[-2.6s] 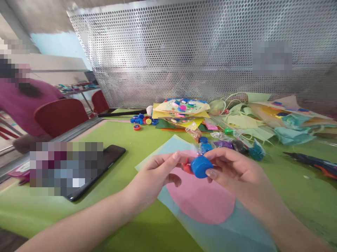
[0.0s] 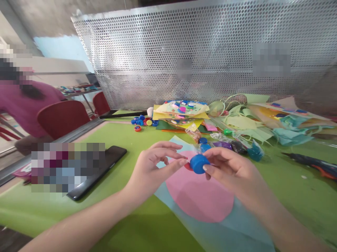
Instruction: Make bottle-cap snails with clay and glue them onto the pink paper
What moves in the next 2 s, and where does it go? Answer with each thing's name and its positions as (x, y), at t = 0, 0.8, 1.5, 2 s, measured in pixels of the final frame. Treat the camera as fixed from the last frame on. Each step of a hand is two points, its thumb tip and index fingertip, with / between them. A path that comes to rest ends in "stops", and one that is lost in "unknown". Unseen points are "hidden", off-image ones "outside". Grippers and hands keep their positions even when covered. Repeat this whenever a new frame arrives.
blue bottle-cap snail with red clay body: (197, 164) (186, 174) (178, 151) (179, 153)
dark blue hot glue gun: (316, 163) (316, 163) (336, 149) outside
left hand: (186, 160)/(186, 162) (185, 170)/(195, 166) (177, 147)/(174, 153) (177, 149)/(174, 156)
right hand: (202, 163)/(202, 160) (194, 164)/(186, 171) unknown

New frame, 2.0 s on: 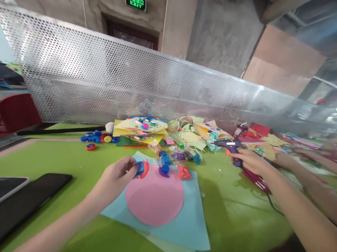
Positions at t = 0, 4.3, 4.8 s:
blue bottle-cap snail with red clay body: (142, 169) (131, 172) (129, 170)
left hand: (140, 165)/(137, 172) (123, 175)/(110, 186) (120, 172)/(107, 184)

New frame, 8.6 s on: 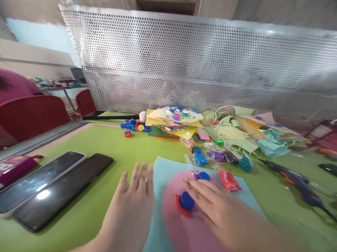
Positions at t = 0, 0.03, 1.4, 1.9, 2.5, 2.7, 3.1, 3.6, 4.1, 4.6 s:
left hand: (142, 199)/(152, 178) (145, 198)/(155, 175) (181, 212)/(196, 177) (185, 205)/(203, 178) (184, 217)/(206, 199) (183, 208)/(205, 198) (183, 209)/(203, 182) (182, 219)/(199, 177) (184, 192)/(189, 159) (178, 177)/(184, 159)
right hand: (197, 209)/(183, 192) (198, 210)/(184, 193) (218, 213)/(214, 220) (241, 154)/(230, 150) (226, 175)/(222, 167) (227, 174)/(224, 168) (229, 174)/(229, 170) (231, 169)/(228, 165) (228, 173)/(227, 167) (219, 156)/(218, 150)

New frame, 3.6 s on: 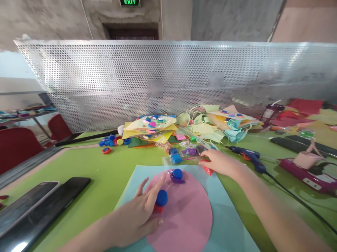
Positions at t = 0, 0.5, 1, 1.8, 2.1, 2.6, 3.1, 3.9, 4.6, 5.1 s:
clear bag of blue clay: (175, 158) (175, 158) (175, 158) (173, 160) (169, 160) (166, 173) (167, 178) (168, 181) (169, 185) (169, 185)
left hand: (158, 216)/(166, 175) (156, 192)/(157, 161) (153, 180)/(158, 163) (149, 175)/(151, 154) (147, 171)/(146, 150) (154, 173)/(142, 151) (155, 176)/(144, 150) (159, 188)/(145, 149) (164, 194)/(134, 151) (155, 188)/(139, 148)
right hand: (201, 162)/(200, 158) (200, 165)/(199, 160) (191, 152)/(191, 148) (177, 164)/(171, 155) (174, 164)/(167, 154) (174, 176)/(164, 167) (168, 186)/(163, 165) (166, 191)/(166, 172) (166, 188)/(169, 186) (168, 186)/(167, 179)

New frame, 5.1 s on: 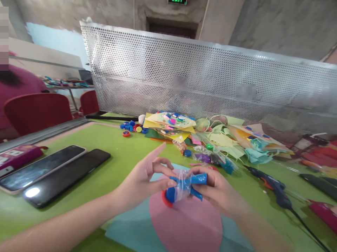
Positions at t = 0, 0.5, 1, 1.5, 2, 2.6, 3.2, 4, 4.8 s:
clear bag of blue clay: (191, 183) (194, 181) (190, 186) (193, 180) (208, 157) (203, 167) stops
small piece of blue clay: hidden (177, 178) (173, 185) (167, 166) (153, 160) (121, 162) hidden hidden hidden
left hand: (176, 182)/(164, 139) (173, 182)/(168, 138) (178, 189)/(169, 143) (170, 167)/(161, 134) (162, 160)/(163, 159) (133, 175)/(130, 156) (120, 204)/(131, 173) (121, 194)/(132, 169) (130, 174)/(138, 155)
right hand: (189, 185)/(186, 177) (187, 178)/(192, 178) (181, 185)/(192, 189) (189, 178)/(185, 169) (203, 158)/(203, 155) (202, 157)/(202, 153) (203, 157)/(201, 152) (204, 159)/(202, 156) (201, 160)/(201, 158)

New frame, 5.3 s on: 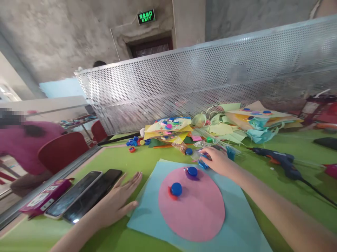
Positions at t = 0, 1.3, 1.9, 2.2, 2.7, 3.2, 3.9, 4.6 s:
left hand: (138, 201)/(143, 175) (150, 175)/(149, 163) (147, 162)/(143, 148) (149, 156)/(147, 145) (154, 171)/(153, 154) (138, 172)/(137, 155) (136, 175)/(140, 161) (147, 163)/(149, 155)
right hand: (200, 156)/(200, 154) (205, 154)/(203, 152) (207, 152)/(204, 151) stops

